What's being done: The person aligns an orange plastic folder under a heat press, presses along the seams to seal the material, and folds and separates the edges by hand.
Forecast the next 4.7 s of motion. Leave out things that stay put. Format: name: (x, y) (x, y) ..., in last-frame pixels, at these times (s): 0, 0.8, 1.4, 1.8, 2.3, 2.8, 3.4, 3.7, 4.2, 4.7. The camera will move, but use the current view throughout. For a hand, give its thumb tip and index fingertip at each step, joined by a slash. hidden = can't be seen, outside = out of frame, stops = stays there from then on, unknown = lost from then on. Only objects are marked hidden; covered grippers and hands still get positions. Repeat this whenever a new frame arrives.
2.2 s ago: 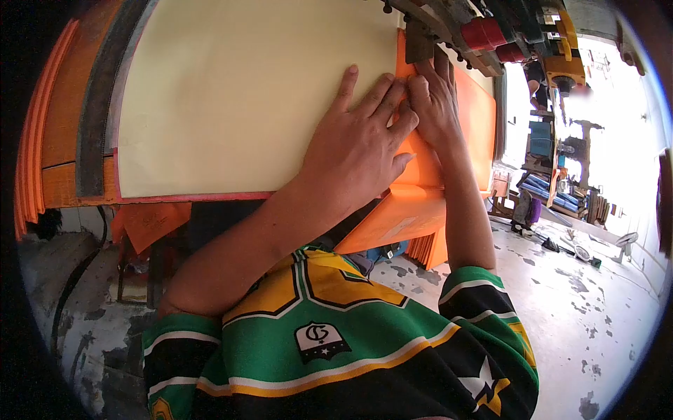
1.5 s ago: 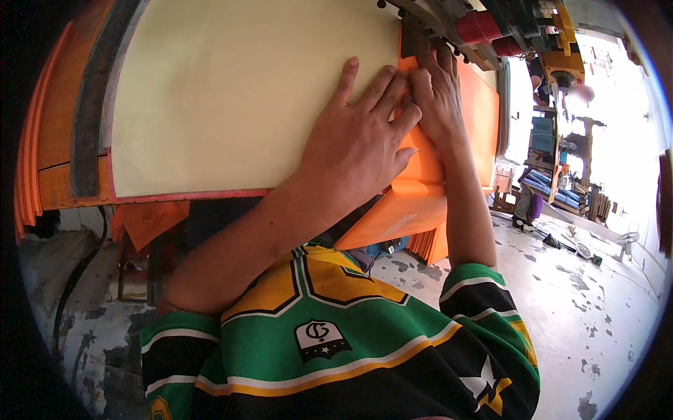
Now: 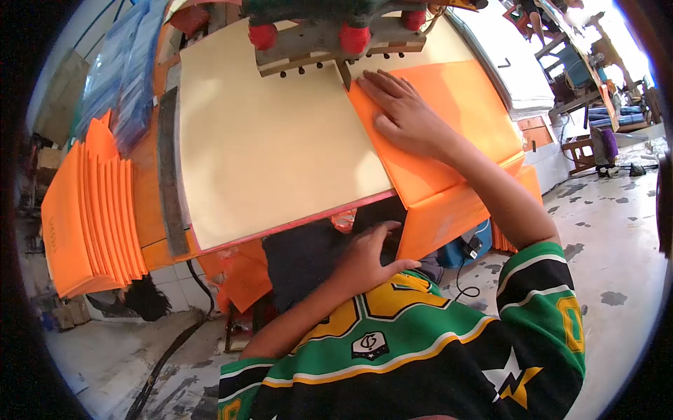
orange plastic folder: (454, 187) (473, 201) (508, 224) (469, 183) (261, 245) (182, 195) (191, 193) (195, 186) (207, 175) (221, 162)
left hand: (413, 263)/(396, 233) (413, 274)/(429, 255) (371, 293)/(380, 277) (318, 276)/(310, 262) (35, 225)/(39, 236) (68, 87)/(53, 99) (140, 69)/(128, 57) (168, 58)/(159, 48) (189, 90)/(192, 65) (331, 209)/(336, 166)
right hand: (382, 113)/(364, 77) (390, 127)/(384, 110) (549, 15)/(531, 4) unknown

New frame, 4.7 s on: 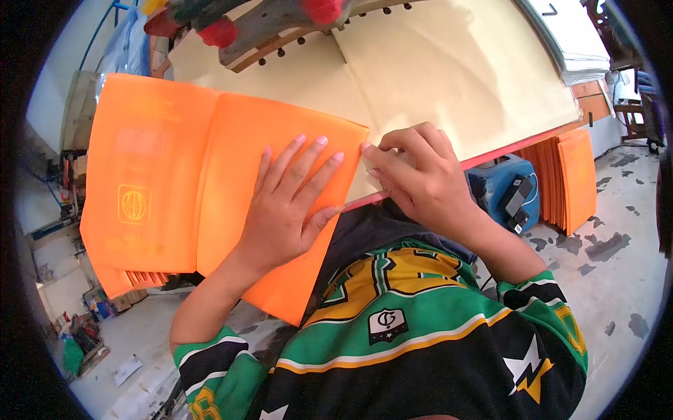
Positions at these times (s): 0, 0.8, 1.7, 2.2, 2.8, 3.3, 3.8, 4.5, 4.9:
orange plastic folder: (206, 184) (214, 166) (216, 160) (218, 160) (210, 176) (214, 165) (216, 157) (215, 172) (216, 162)
left hand: (336, 208)/(338, 159) (343, 201)/(348, 149) (347, 190)/(356, 139) (343, 187)/(359, 136) (348, 184)/(359, 134) (343, 186)/(353, 137) (344, 186)/(358, 135) (352, 176)/(355, 122) (350, 175)/(347, 124)
right hand: (381, 173)/(372, 152) (391, 133)/(378, 115) (402, 127)/(383, 108) (398, 133)/(386, 114) (396, 140)/(380, 119) (385, 172)/(370, 146) (387, 171)/(370, 147) (377, 197)/(362, 177) (372, 193)/(362, 164)

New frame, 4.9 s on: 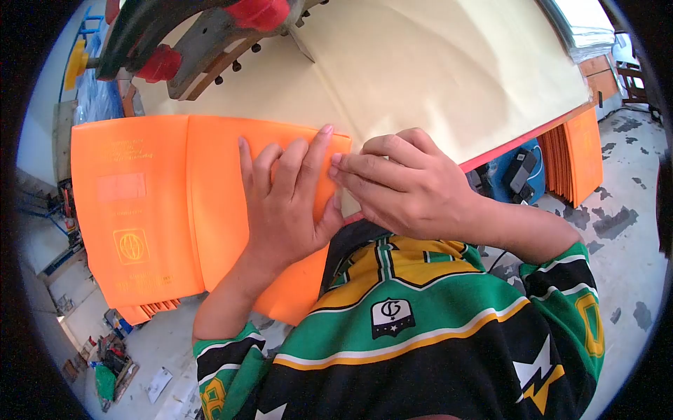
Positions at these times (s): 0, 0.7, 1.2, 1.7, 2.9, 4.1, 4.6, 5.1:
orange plastic folder: (192, 206) (195, 189) (199, 183) (201, 180) (198, 174) (199, 171) stops
left hand: (338, 189)/(325, 134) (331, 193)/(329, 152) (327, 171)/(323, 125) (333, 153)/(326, 126) (311, 155)/(310, 151) (316, 177)/(306, 170) (305, 176)/(305, 167) (304, 177)/(308, 163)
right hand: (363, 208)/(348, 179) (373, 189)/(348, 155) (381, 189)/(353, 157) (386, 165)/(372, 122) (318, 189)/(345, 192) (342, 173)/(350, 189) stops

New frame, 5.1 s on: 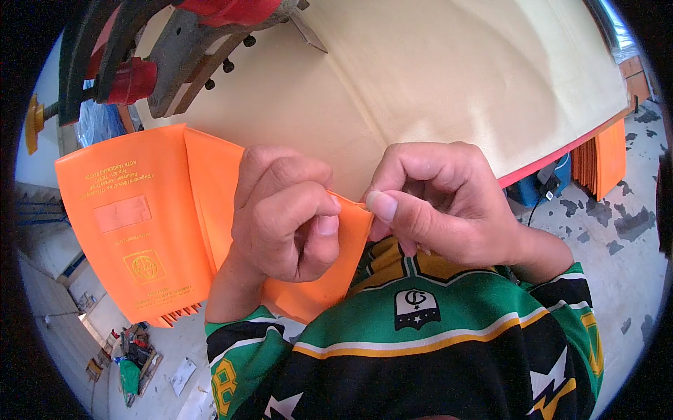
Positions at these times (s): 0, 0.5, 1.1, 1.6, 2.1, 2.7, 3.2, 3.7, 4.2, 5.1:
orange plastic folder: (198, 213) (198, 212) (199, 212) (198, 223) (198, 219) (197, 218) (195, 218) (195, 220) stops
left hand: (325, 203)/(328, 194) (327, 203)/(331, 193) (325, 195)/(330, 183) (323, 167)/(328, 148) (332, 173)/(340, 154) (338, 165)/(351, 144) (339, 166)/(349, 145) (343, 165)/(345, 145) (343, 160)/(344, 149) (348, 200)/(361, 155)
right hand: (375, 205)/(385, 224) (375, 203)/(388, 225) (374, 197)/(381, 211) (379, 189)/(369, 184) (373, 191)/(370, 177) (406, 183)/(378, 152) (418, 188)/(378, 148) (409, 191)/(390, 165) (419, 180)/(379, 155) (424, 182)/(385, 156)

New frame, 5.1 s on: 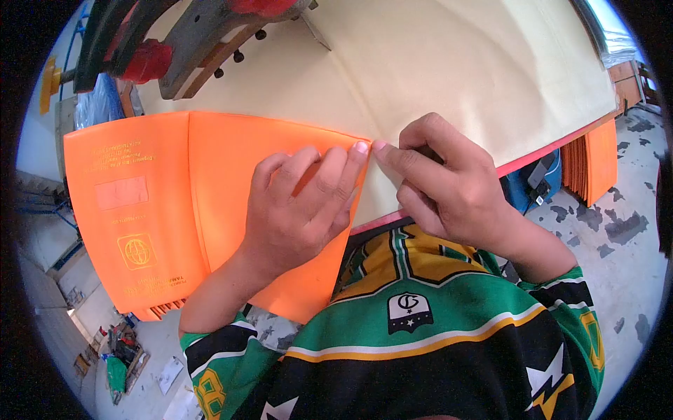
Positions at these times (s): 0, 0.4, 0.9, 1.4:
orange plastic folder: (196, 205) (195, 211) (193, 237) (197, 245)
left hand: (343, 191)/(357, 147) (342, 191)/(355, 148) (341, 191)/(360, 148) (360, 175)/(372, 128)
right hand: (416, 173)/(380, 146) (412, 179)/(382, 154) (345, 288)/(350, 268) (342, 276)/(338, 273)

